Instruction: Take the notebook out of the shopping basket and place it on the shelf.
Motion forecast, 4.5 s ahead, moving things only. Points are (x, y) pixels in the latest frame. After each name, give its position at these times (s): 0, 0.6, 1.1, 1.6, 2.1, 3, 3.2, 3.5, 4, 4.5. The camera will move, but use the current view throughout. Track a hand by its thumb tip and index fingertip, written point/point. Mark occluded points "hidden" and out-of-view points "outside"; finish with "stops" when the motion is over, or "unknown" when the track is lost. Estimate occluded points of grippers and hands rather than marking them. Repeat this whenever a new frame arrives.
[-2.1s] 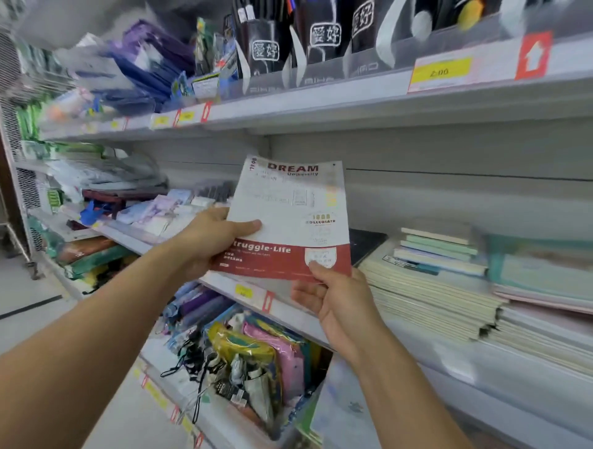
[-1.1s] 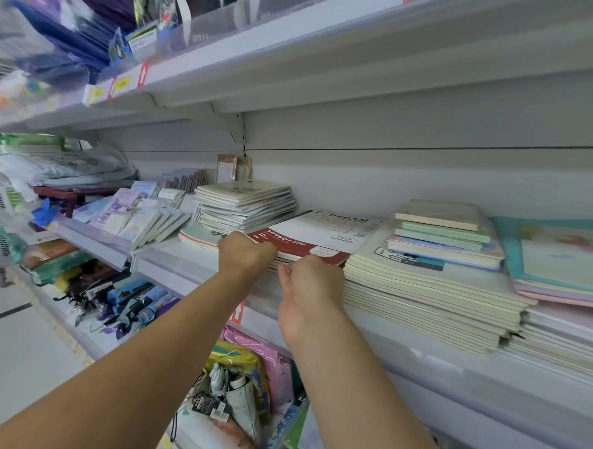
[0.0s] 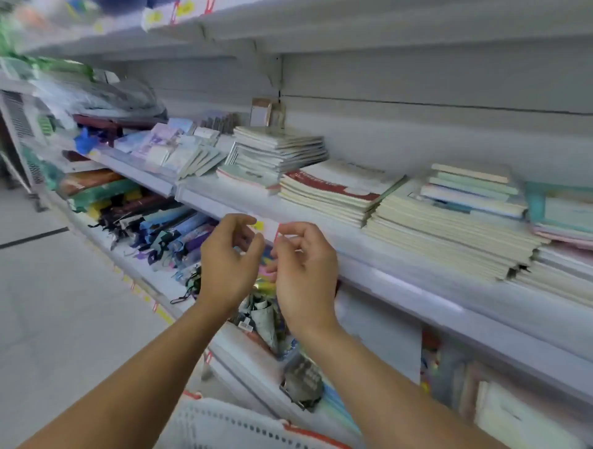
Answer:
white notebook with small illustration: hidden outside outside outside outside outside outside outside outside (120, 408)
left hand: (260, 236)/(257, 224) outside outside outside outside outside outside outside outside outside
right hand: (285, 237)/(284, 227) outside outside outside outside outside outside outside outside (191, 403)/(169, 440)

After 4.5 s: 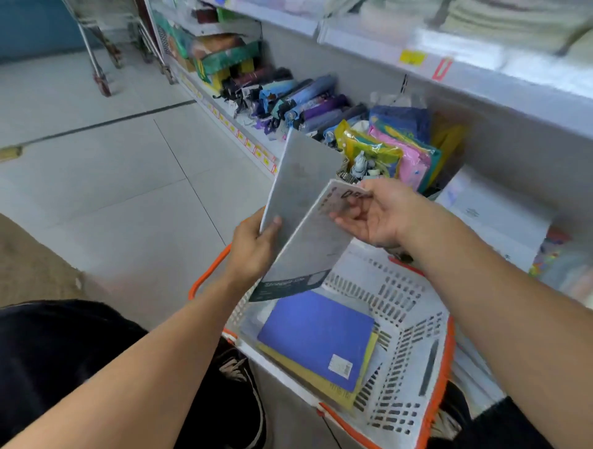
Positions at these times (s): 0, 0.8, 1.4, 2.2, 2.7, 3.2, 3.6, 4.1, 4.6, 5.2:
green and white DREAM notebook: (310, 243) (392, 36) outside (552, 2) stops
dark blue astronaut notebook: (317, 337) hidden hidden hidden (322, 330) (317, 333) (300, 280) (280, 276) (272, 233) (283, 167)
grey mountain-cover notebook: (347, 300) (347, 300) (347, 300) (347, 300) (347, 300) (347, 300) (347, 300) (325, 327) (326, 285) (282, 114)
left hand: (277, 219)/(288, 219) outside outside outside (296, 326)/(287, 319) (314, 347)/(296, 330) (300, 287)/(304, 290) (275, 279)/(277, 279) (257, 258)/(266, 237) (262, 159)/(274, 162)
right hand: (348, 194)/(344, 202) (465, 19)/(440, 16) outside outside (354, 340)/(371, 331) (354, 331)/(366, 324) (299, 313)/(305, 314) (350, 314)/(350, 312) (346, 256)/(339, 241) (347, 155)/(303, 117)

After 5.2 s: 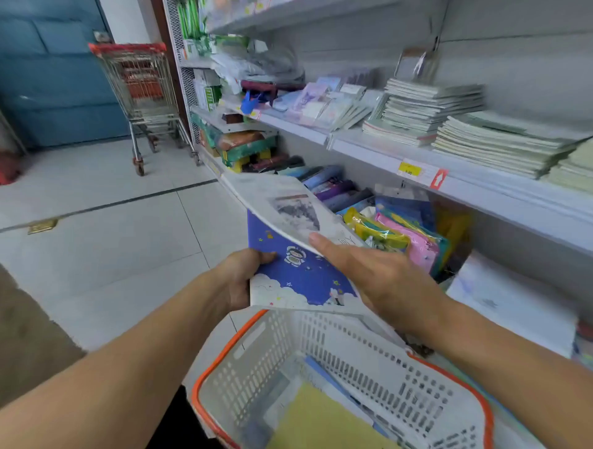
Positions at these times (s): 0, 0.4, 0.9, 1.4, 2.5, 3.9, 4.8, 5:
dark blue astronaut notebook: (296, 264) (281, 148) (319, 200) (317, 149) hidden hidden hidden hidden
grey mountain-cover notebook: (296, 218) (292, 216) (342, 261) (376, 198) (545, 111) hidden hidden hidden
yellow notebook: (324, 424) (324, 424) (324, 424) hidden hidden outside (256, 350) (263, 348)
grey mountain-cover notebook: hidden hidden hidden hidden hidden (283, 400) (317, 426) (317, 430)
left hand: (277, 257)/(288, 259) (249, 202)/(267, 208) (311, 231)/(328, 247) (345, 231)/(340, 197) (471, 133)/(471, 131) (344, 442)/outside (252, 369)/(252, 359) (258, 367)/(260, 358)
right hand: (357, 264)/(317, 234) (371, 248)/(361, 256) (420, 217)/(413, 203) (403, 209)/(391, 202) (538, 138)/(544, 135) outside/(390, 429) outside/(359, 407) outside/(365, 413)

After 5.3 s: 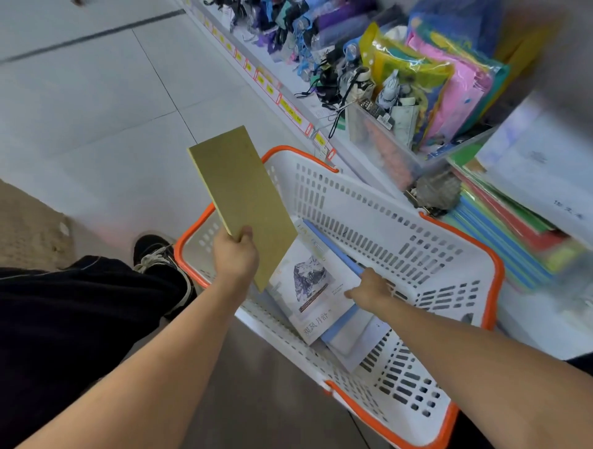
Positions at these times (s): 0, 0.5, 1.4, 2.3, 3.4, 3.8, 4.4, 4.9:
yellow notebook: (244, 202) (241, 210) (242, 212) outside outside outside outside hidden
grey mountain-cover notebook: (313, 285) (312, 284) (312, 284) hidden outside outside outside hidden
light blue cartoon notebook: (340, 322) (340, 322) (340, 322) hidden hidden hidden hidden (317, 273)
left hand: (243, 227)/(247, 218) (238, 233)/(241, 224) (243, 230)/(243, 222) outside outside outside outside (306, 274)/(298, 283)
right hand: (345, 293)/(362, 279) (338, 295)/(363, 290) (341, 280)/(349, 278) outside outside outside outside (344, 293)/(352, 284)

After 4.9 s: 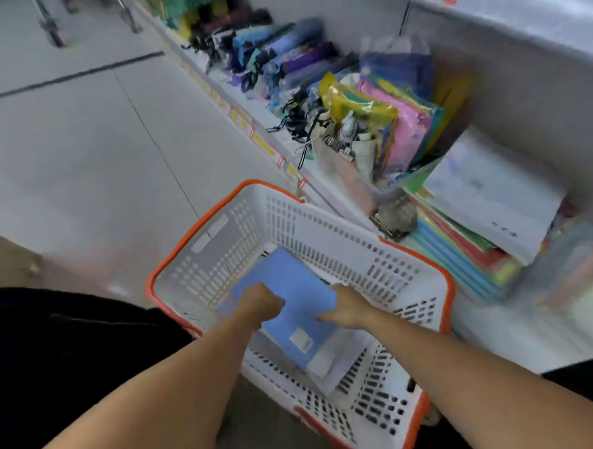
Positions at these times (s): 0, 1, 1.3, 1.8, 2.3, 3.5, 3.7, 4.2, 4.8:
light blue cartoon notebook: (289, 301) (264, 266) (258, 261) (257, 267) (231, 233) hidden hidden hidden hidden
thick white notebook with small motifs: (325, 356) (325, 356) (304, 319) (303, 309) (298, 263) outside outside outside outside
left hand: (277, 303)/(268, 312) (255, 289)/(256, 286) (247, 280)/(248, 266) (234, 278)/(239, 266) (215, 260)/(220, 242) outside outside outside outside
right hand: (315, 319)/(323, 309) (322, 300)/(346, 287) (326, 329)/(349, 307) (329, 289)/(319, 271) (288, 230)/(315, 225) outside outside outside outside

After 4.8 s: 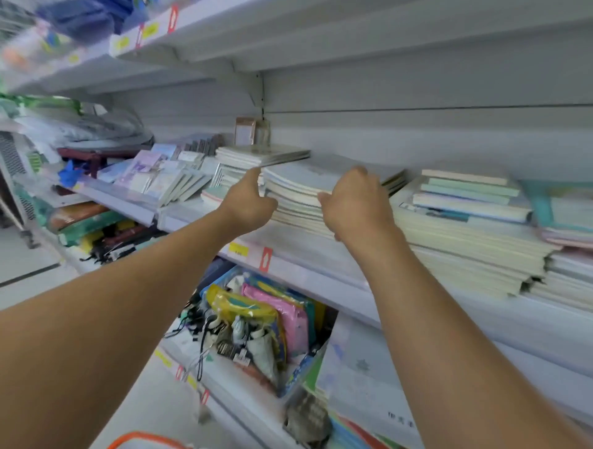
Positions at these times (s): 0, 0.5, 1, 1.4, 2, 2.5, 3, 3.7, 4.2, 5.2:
thick white notebook with small motifs: (329, 175) hidden hidden hidden hidden hidden (317, 187) (317, 187) (317, 187) hidden
white notebook with watercolor house: outside outside outside outside outside outside outside outside (252, 166) (332, 165)
left hand: (269, 200)/(257, 167) outside outside outside outside outside outside outside/(97, 414) (205, 147)/(206, 162) (278, 175)/(262, 161)
right hand: (328, 194)/(347, 187) outside outside outside outside outside outside (234, 350)/(224, 322) (294, 202)/(297, 184) (344, 188)/(358, 190)

